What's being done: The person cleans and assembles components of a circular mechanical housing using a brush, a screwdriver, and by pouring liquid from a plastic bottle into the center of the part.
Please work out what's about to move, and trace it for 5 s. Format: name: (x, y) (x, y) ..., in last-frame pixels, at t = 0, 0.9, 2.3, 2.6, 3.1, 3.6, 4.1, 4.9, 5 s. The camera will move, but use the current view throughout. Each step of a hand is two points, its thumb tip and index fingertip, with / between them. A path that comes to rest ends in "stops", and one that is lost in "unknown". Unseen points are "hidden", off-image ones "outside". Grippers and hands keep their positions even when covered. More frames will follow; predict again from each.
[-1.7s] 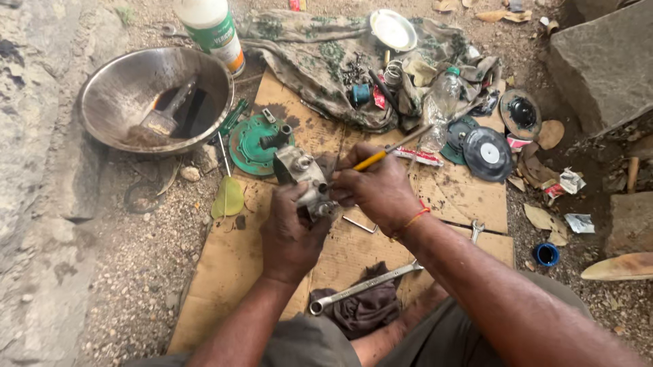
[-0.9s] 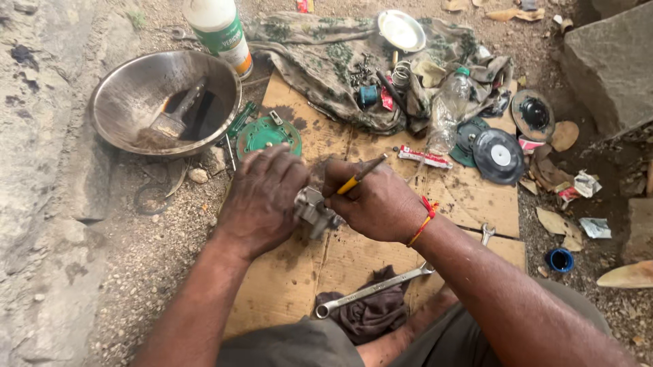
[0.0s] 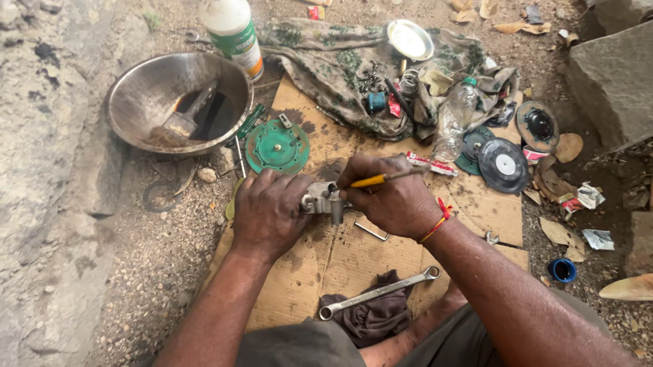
round metal housing: (318, 200) (322, 204) (299, 150) (287, 179) (285, 171) (289, 156) (283, 178) (120, 111) (107, 114)
yellow-handled screwdriver: (369, 181) (391, 169) (360, 141) (339, 159) (351, 163) (355, 149) (338, 166) (328, 330) (328, 330)
flat dark metal file: hidden hidden hidden hidden hidden (400, 219) (400, 219) (400, 219) (343, 183)
small dirty cloth scrap: hidden hidden (340, 209) (340, 209) (340, 209) (340, 209) (340, 209) (340, 209) (327, 203)
left hand: (319, 203)/(306, 179) (314, 216)/(312, 186) (264, 163)/(260, 145) (274, 201)/(267, 160) (254, 200)/(232, 144) (261, 183)/(250, 146) (266, 191)/(261, 166) (38, 136)/(99, 97) (22, 135)/(86, 96)
right hand: (344, 194)/(347, 186) (348, 186)/(354, 184) (342, 164)/(337, 159) (314, 192)/(312, 153) (328, 177)/(329, 139) (333, 194)/(330, 143) (324, 203)/(323, 164) (315, 231)/(312, 217) (351, 201)/(354, 188)

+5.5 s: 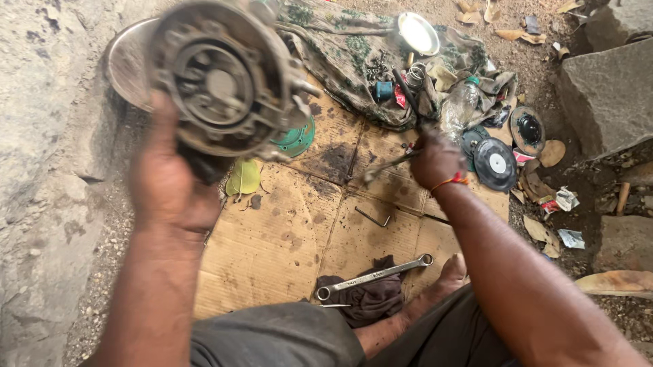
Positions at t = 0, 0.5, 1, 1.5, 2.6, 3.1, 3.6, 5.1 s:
round metal housing: (221, 80) (244, 91) (220, 77) (214, 80) (207, 75) (217, 71) (205, 70) (220, 81)
dark brown rag: (365, 296) (365, 296) (365, 296) (376, 284) (369, 213) (359, 148) (253, 204) (310, 215)
long ring spanner: (374, 276) (374, 276) (349, 291) (411, 259) (432, 177) stops
flat dark metal file: (423, 138) (445, 200) stops
small dirty cloth scrap: (388, 165) (384, 179) stops
left hand: (156, 99)/(197, 79) (203, 101)/(223, 95) (175, 96)/(203, 92) (163, 98)/(197, 90) (157, 92)/(197, 83) (166, 92)/(203, 87) (148, 91)/(187, 76) (160, 93)/(197, 79)
right hand: (406, 152)/(418, 142) (372, 213)/(381, 211) (368, 291)/(364, 270) (390, 237)/(389, 224) (370, 200)/(382, 194) (352, 161)/(359, 149) (259, 209)/(250, 200) (295, 240)/(308, 207)

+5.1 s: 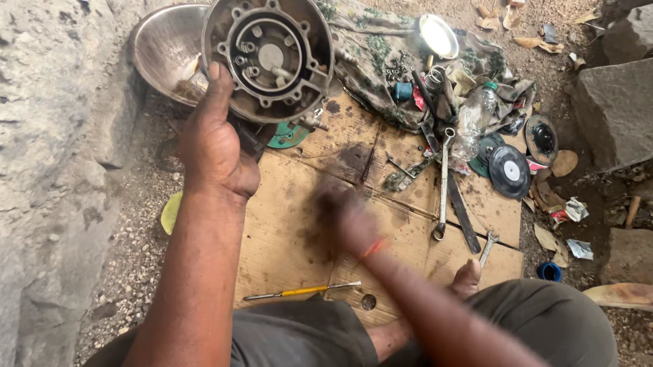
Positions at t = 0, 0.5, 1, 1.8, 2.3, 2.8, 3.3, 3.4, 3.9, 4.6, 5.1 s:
round metal housing: (268, 58) (285, 62) (325, 97) (359, 160) (356, 171) (350, 168) (350, 179) (351, 182) (360, 169) (350, 174) (351, 173)
dark brown rag: (329, 204) (364, 141) (376, 232) (412, 253) stops
left hand: (215, 64)/(242, 55) (237, 76)/(256, 61) (282, 93)/(283, 98) (321, 147)/(343, 165) (321, 155)/(321, 170) (318, 157)/(315, 152) (324, 158)/(315, 175) (329, 156)/(312, 167) (367, 201)/(366, 142) (355, 202)/(353, 147) (353, 205)/(350, 149)
right hand: (310, 228)/(325, 196) (372, 137)/(367, 124) (385, 234)/(369, 243) (406, 186)/(424, 115) (382, 194)/(398, 144) (390, 195)/(385, 150) (379, 198)/(385, 165) (376, 198)/(385, 168) (429, 158)/(430, 150) (452, 172)/(456, 172) (327, 303)/(332, 280)

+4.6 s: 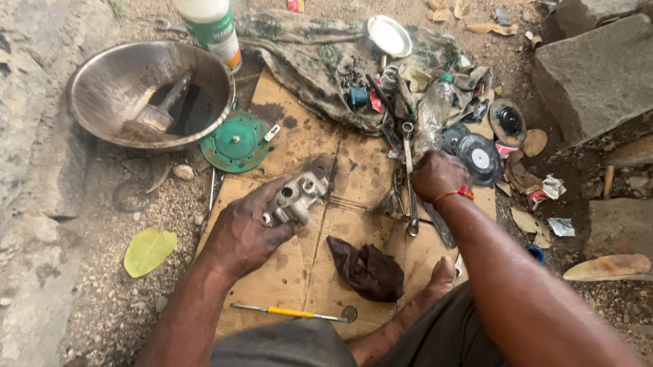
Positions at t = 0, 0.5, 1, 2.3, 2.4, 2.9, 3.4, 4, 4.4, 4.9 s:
yellow-handled screwdriver: (290, 313) (281, 309) (330, 282) (352, 190) (353, 184) stops
left hand: (301, 227)/(292, 172) (300, 231)/(289, 175) (295, 227)/(290, 174) (308, 223)/(300, 178) (304, 225)/(300, 178) (300, 226)/(301, 179) (300, 229)/(304, 182) (306, 225)/(303, 182) (307, 222)/(306, 179) (304, 221)/(309, 180)
right hand: (411, 171)/(416, 169) (302, 328)/(305, 303) (358, 299)/(349, 281) (317, 192)/(331, 190) (319, 189)/(333, 187) (318, 196)/(334, 189) (317, 199)/(327, 193) (319, 198)/(324, 192) (321, 196)/(325, 188) (321, 193)/(330, 184)

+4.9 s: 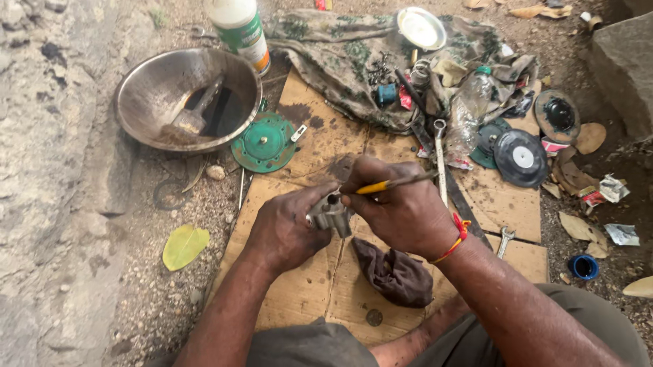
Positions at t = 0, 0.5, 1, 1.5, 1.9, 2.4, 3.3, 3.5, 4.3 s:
round metal housing: (329, 211) (326, 209) (326, 204) (327, 201) (326, 200) (321, 198) (329, 210) (332, 208) (339, 207)
yellow-handled screwdriver: (374, 188) (377, 177) (381, 184) (376, 185) (374, 188) (364, 204) (359, 191) (392, 173) (441, 131)
left hand: (329, 226)/(335, 185) (332, 227)/(330, 181) (332, 223)/(327, 178) (328, 224)/(326, 179) (327, 225)/(325, 177) (329, 217)/(322, 174) (337, 221)/(337, 180) (335, 226)/(336, 183) (337, 234)/(334, 186)
right hand: (345, 199)/(355, 190) (346, 194)/(364, 189) (345, 188)/(362, 188) (342, 189)/(356, 188) (341, 187)/(357, 187) (335, 200)/(345, 201) (336, 191)/(348, 191) (348, 180)/(358, 180) (411, 145)/(412, 145)

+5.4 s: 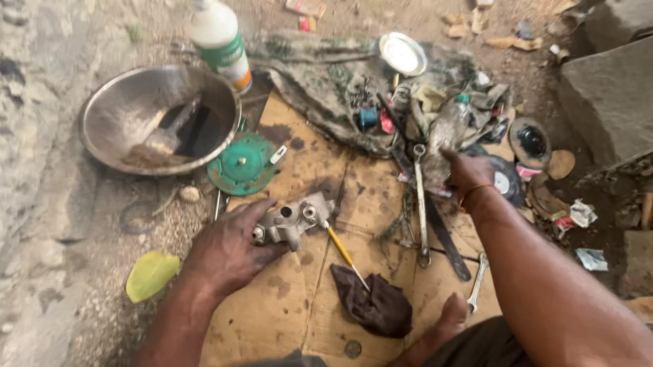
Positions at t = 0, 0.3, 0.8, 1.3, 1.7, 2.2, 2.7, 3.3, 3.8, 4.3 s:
round metal housing: (292, 220) (299, 219) (298, 220) (304, 224) (304, 228) (315, 232) (319, 240) (317, 240) (316, 246) (271, 212)
clear plastic bottle with green cap: (448, 137) (441, 142) (448, 139) (435, 128) (357, 184) (356, 187) (360, 194) (359, 176) (354, 183) (385, 135)
left hand: (301, 251)/(285, 197) (296, 251)/(280, 205) (292, 255)/(280, 207) (286, 260)/(280, 202) (299, 263)/(297, 177) (312, 259)/(311, 178) (312, 260)/(329, 201) (324, 254)/(329, 203) (323, 254)/(337, 207) (281, 244)/(248, 178)
right hand: (453, 153)/(463, 163) (440, 152)/(452, 159) (452, 147)/(449, 149) (408, 158)/(402, 141) (361, 208)/(355, 185) (378, 195)/(367, 173) (387, 191)/(368, 163) (375, 163)/(396, 173) (376, 163)/(372, 182) (364, 159)/(360, 128)

